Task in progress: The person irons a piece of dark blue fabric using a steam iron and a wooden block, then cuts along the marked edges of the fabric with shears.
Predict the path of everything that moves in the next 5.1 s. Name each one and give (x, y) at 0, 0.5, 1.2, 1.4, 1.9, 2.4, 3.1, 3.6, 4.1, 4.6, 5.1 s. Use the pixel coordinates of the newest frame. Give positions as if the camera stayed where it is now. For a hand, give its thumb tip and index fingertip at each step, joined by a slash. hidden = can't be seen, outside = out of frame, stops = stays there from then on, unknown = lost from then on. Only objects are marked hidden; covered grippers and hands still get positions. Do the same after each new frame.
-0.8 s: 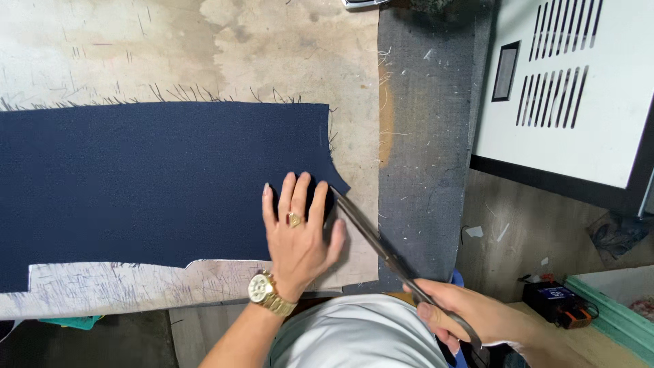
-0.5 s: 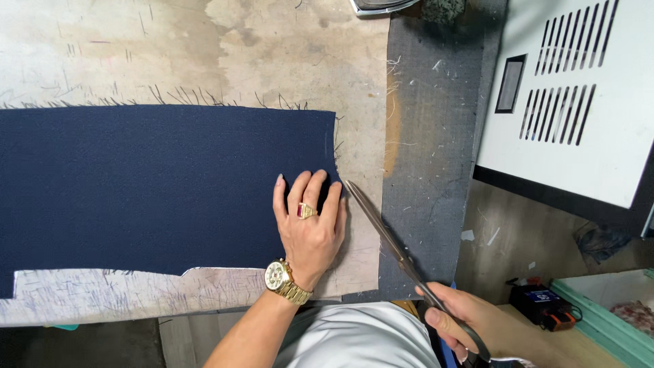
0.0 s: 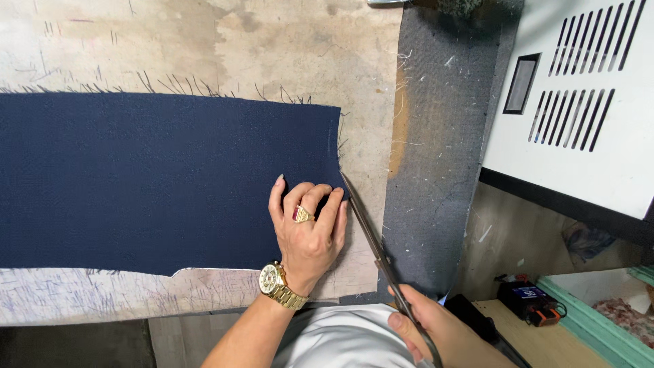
large dark metal shears: (384, 264) (378, 263) (361, 256) (357, 256) (354, 260) (341, 244) (338, 248) (331, 229) (328, 228) (328, 213) (425, 253)
left hand: (343, 199)/(341, 190) (342, 200)/(341, 192) (337, 200)/(337, 193) (337, 199)/(338, 193) (334, 200)/(338, 193) (331, 201)/(335, 192) (331, 201)/(336, 193) (327, 204)/(332, 196) stops
right hand: (390, 316)/(382, 295) (375, 314)/(373, 303) (353, 307)/(355, 306) (346, 306)/(353, 314) (343, 313)/(341, 306) (324, 295)/(329, 294) (317, 299)/(322, 295) (309, 285)/(316, 286) (306, 282)/(312, 288) (302, 273)/(310, 272) (394, 275)/(384, 288)

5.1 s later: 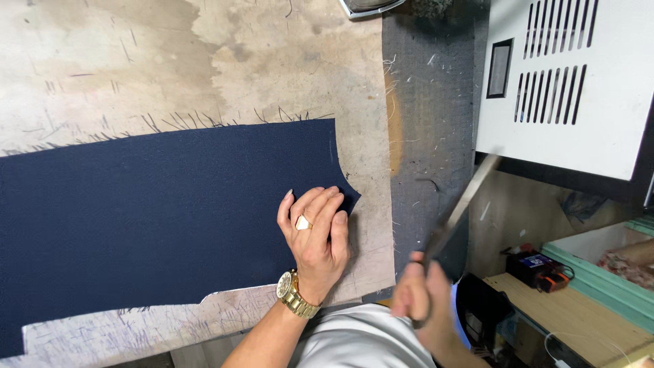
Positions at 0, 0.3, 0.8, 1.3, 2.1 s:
large dark metal shears: (439, 240) (490, 256) (542, 259) (446, 181) (404, 201)
left hand: (340, 212)/(343, 198) (384, 210)/(371, 179) (495, 322)/(467, 311) (385, 313)/(391, 308) outside
right hand: (411, 265)/(404, 279) (456, 287)/(450, 274) (491, 292)/(496, 268) (414, 209)/(443, 214) (267, 208)/(289, 185)

